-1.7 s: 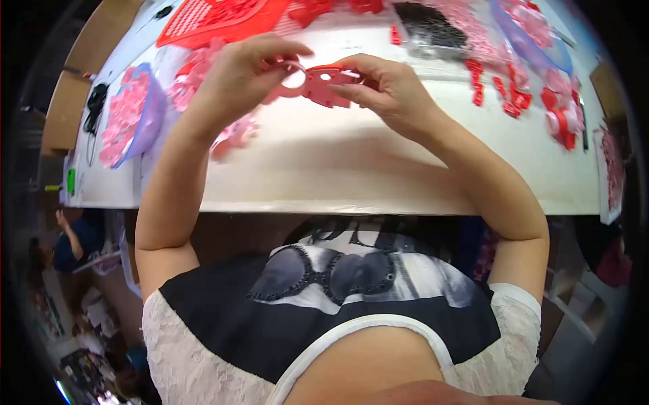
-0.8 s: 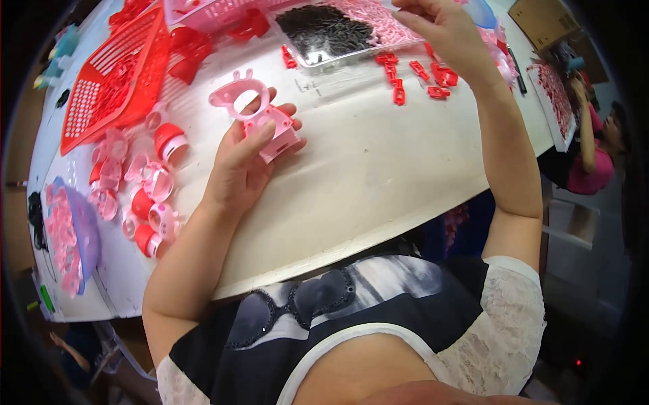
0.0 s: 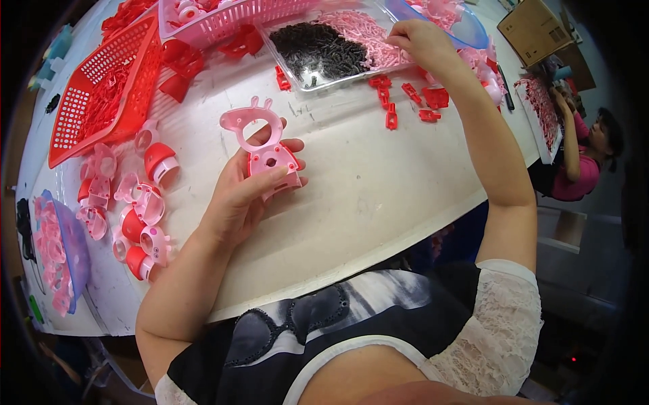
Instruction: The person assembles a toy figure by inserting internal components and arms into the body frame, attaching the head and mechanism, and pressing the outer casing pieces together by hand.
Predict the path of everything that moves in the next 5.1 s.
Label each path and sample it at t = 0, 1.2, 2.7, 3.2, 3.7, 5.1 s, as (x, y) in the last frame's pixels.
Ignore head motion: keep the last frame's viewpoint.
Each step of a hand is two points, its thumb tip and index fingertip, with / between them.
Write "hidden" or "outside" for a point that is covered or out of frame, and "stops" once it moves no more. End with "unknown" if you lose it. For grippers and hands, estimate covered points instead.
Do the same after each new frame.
small pink toy arm: hidden (285, 134) (287, 133) (289, 140) (296, 124) (293, 156)
left hand: (289, 169)/(283, 127) (289, 158)/(274, 125) (285, 160)/(271, 120) (277, 149)/(279, 128) (278, 154)/(275, 124) (274, 152)/(272, 132)
right hand: (393, 41)/(396, 37) (291, 140)/(283, 131) (308, 137)/(298, 132) (306, 148)/(295, 147) (307, 132)/(299, 127) (378, 32)/(378, 26)

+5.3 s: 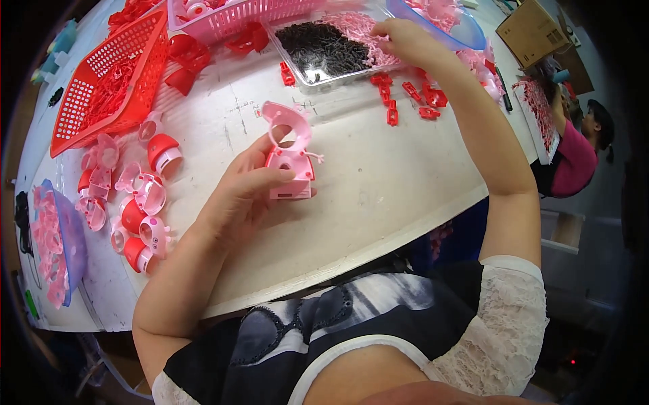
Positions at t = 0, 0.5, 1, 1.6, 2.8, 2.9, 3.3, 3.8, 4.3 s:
pink and red pig toy body shell: (289, 152) (303, 152) (306, 149) (308, 154) (313, 161) (314, 162) (312, 166) (313, 160) (311, 164)
small pink toy arm: (314, 156) (322, 168) (324, 167) (325, 170) (328, 179) (331, 178) (325, 188) stops
small pink toy arm: hidden hidden (337, 53) (338, 114) (314, 132) (315, 136) (308, 134) (315, 136) (306, 145)
left hand: (293, 167)/(296, 129) (305, 173)/(302, 135) (308, 175)/(310, 142) (304, 165)/(315, 136) (303, 155)/(313, 132) (302, 153)/(312, 133) (295, 148)/(308, 140) (307, 167)/(309, 140) (307, 169)/(310, 144)
right hand: (382, 40)/(376, 31) (379, 30)/(380, 23) (358, 66)/(353, 54) (340, 125)/(324, 113) (314, 116)/(319, 111) (305, 123)/(310, 118) (313, 135)/(307, 130) (307, 120)/(303, 114) (301, 132)/(302, 126)

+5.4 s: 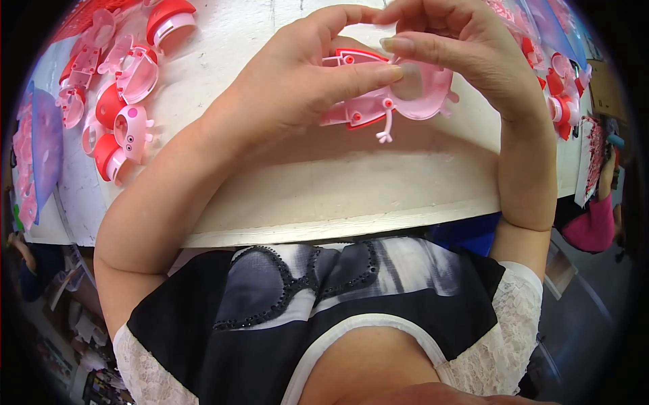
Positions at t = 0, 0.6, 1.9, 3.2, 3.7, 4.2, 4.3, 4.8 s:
pink and red pig toy body shell: (383, 86) (379, 84) (371, 88) (374, 99) (366, 99) (381, 100) (383, 99) (376, 105)
small pink toy arm: (387, 125) (389, 119) (375, 125) (370, 138) (364, 137) (379, 139) (383, 137) (374, 143)
small pink toy arm: (393, 58) (386, 53) (375, 51) (378, 62) (372, 70) (387, 73) (383, 72) (382, 78)
left hand: (397, 75)/(385, 31) (375, 94)/(372, 28) (388, 80)/(378, 29) (391, 93)/(386, 57) (386, 88)/(372, 48) (393, 88)/(391, 46) (375, 119)/(424, 48) (382, 90)/(386, 47)
right hand: (386, 43)/(380, 30) (383, 47)/(388, 53) (379, 48)/(385, 56) (371, 53)/(368, 56) (376, 57)/(382, 58) (380, 61)/(389, 62) (376, 58)/(385, 59) (376, 67)/(384, 65)

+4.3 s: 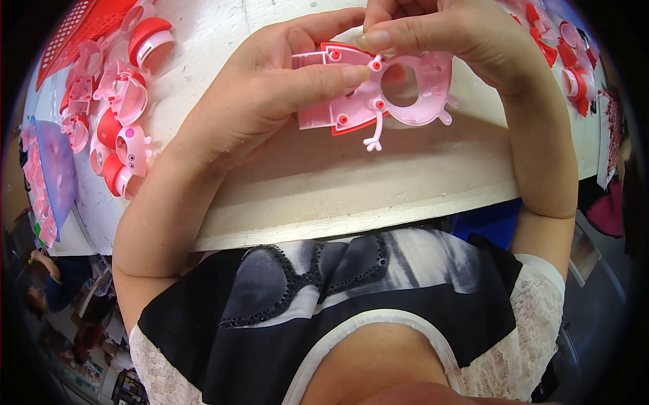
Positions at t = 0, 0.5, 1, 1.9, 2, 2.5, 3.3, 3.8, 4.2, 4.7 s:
pink and red pig toy body shell: (374, 87) (374, 93) (361, 59) (389, 56) (385, 53) (376, 54) (339, 8) (345, 0) (362, 15) (354, 9)
small pink toy arm: (377, 130) (375, 135) (382, 98) (431, 82) (426, 78) (415, 72) (382, 7) (393, 3) (413, 21) (411, 10)
small pink toy arm: (376, 57) (377, 63) (337, 17) (342, 37) (335, 35) (329, 35) (291, 17) outside (309, 12) (295, 12)
small red plastic mechanism piece: hidden hidden hidden hidden hidden hidden hidden (509, 44) (493, 48) (498, 2)
left hand: (365, 111)/(417, 25) (374, 77)/(382, 28) (357, 48)/(350, 2) (361, 42)/(379, 23) (361, 42)/(382, 25) (366, 57)/(379, 30) (335, 20)/outside outside (336, 17)/(360, 2) (322, 7)/outside
right hand: (365, 42)/(378, 42) (367, 52)/(379, 49) (356, 17)/(361, 11) (381, 8)/(375, 11) (381, 7)/(377, 11) (375, 12)/(368, 10) (383, 7)/(397, 25) outside (485, 42)/(494, 35) (501, 15)/outside

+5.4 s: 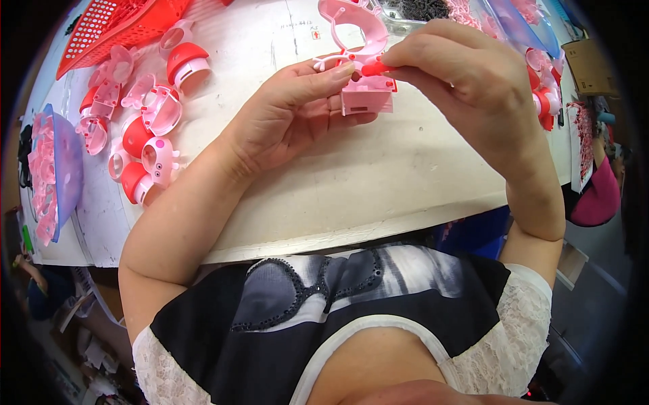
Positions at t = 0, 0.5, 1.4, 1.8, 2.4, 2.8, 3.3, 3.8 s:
pink and red pig toy body shell: (363, 61) (363, 65) (365, 56) (379, 60) (375, 63) (379, 73) (382, 86) (379, 86)
small pink toy arm: hidden hidden hidden hidden hidden (409, 82) (409, 95) (407, 94)
small pink toy arm: (330, 59) (336, 67) (341, 58) (350, 54) (347, 56) (344, 59) (353, 71) (351, 73)
small red plastic mechanism piece: (374, 68) (367, 76) (363, 76) (377, 70) (371, 70) (374, 87) (378, 101) (377, 100)
pink face ball with red stem: hidden hidden hidden hidden hidden (453, 15) (409, 50) (396, 51)
left hand: (348, 60)/(369, 64) (353, 66)/(374, 75) (345, 59)/(373, 70) (352, 54)/(382, 66) (355, 57)/(383, 66) (340, 65)/(375, 74) (356, 79)/(381, 82) (357, 76)/(382, 84)
right hand: (401, 68)/(396, 55) (400, 74)/(400, 75) (382, 74)/(378, 63) outside outside outside (423, 76)/(395, 33) (410, 77)/(378, 35)

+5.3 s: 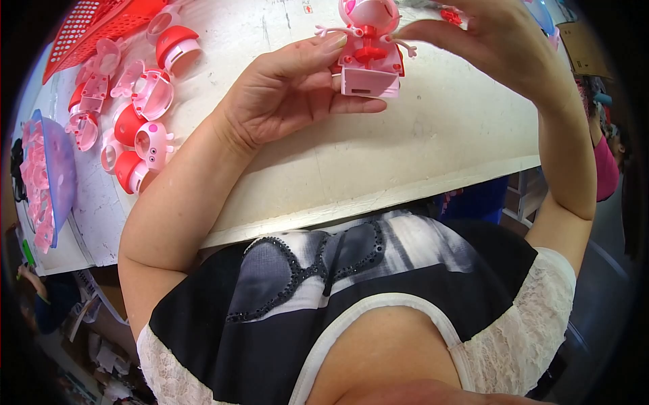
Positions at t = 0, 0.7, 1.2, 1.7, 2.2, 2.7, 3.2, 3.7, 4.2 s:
pink and red pig toy body shell: (370, 40) (358, 39) (361, 47) (372, 66) (372, 66) (370, 61) (370, 68) stops
small pink toy arm: (404, 45) (400, 39) (398, 53) (405, 76) (406, 73) (406, 66) (406, 78) (405, 80) (411, 83)
small pink toy arm: (333, 29) (314, 34) (321, 38) (336, 56) (334, 54) (330, 50) (333, 58) stops
small red plastic mechanism piece: (370, 54) (361, 56) (360, 64) (370, 83) (370, 80) (368, 74) (368, 86) (366, 85) (372, 85)
pink face ball with red stem: (369, 12) (353, 6) (360, 16) (376, 36) (375, 32) (372, 28) (381, 37) (382, 40) (388, 39)
left hand: (336, 35)/(370, 35) (327, 44)/(371, 37) (332, 49)/(373, 49) (351, 64)/(381, 70) (352, 64)/(376, 67) (338, 52)/(376, 62) (352, 60)/(377, 69) (347, 61)/(379, 75) (344, 64)/(379, 74)
right hand: (413, 41)/(380, 0) (539, 139)/(560, 121) (533, 114)/(550, 67) (411, 60)/(387, 15) (411, 60)/(404, 24) (403, 50)/(389, 15) (406, 55)/(404, 15) (412, 58)/(392, 17) (415, 56)/(393, 24)

